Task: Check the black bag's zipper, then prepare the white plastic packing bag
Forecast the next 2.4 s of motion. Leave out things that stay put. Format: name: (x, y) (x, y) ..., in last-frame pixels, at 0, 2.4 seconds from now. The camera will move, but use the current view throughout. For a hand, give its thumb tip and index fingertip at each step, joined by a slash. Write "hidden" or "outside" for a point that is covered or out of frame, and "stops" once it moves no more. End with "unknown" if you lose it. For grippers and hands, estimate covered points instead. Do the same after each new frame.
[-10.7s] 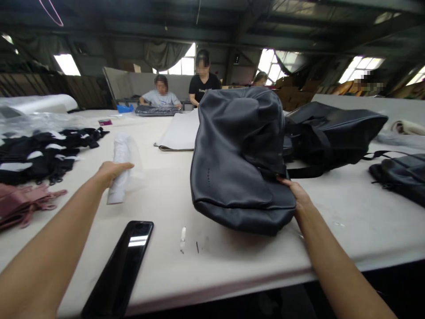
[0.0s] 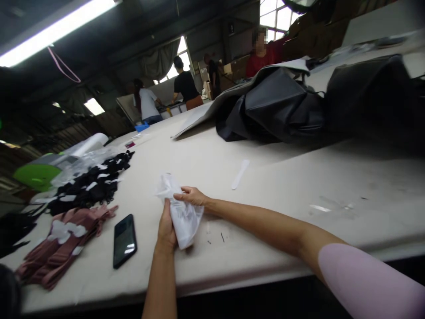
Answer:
roll of white plastic bags: (181, 213) (187, 237)
left hand: (173, 198)/(184, 194) (138, 296)/(154, 287)
right hand: (174, 195)/(176, 192) (167, 220)/(167, 209)

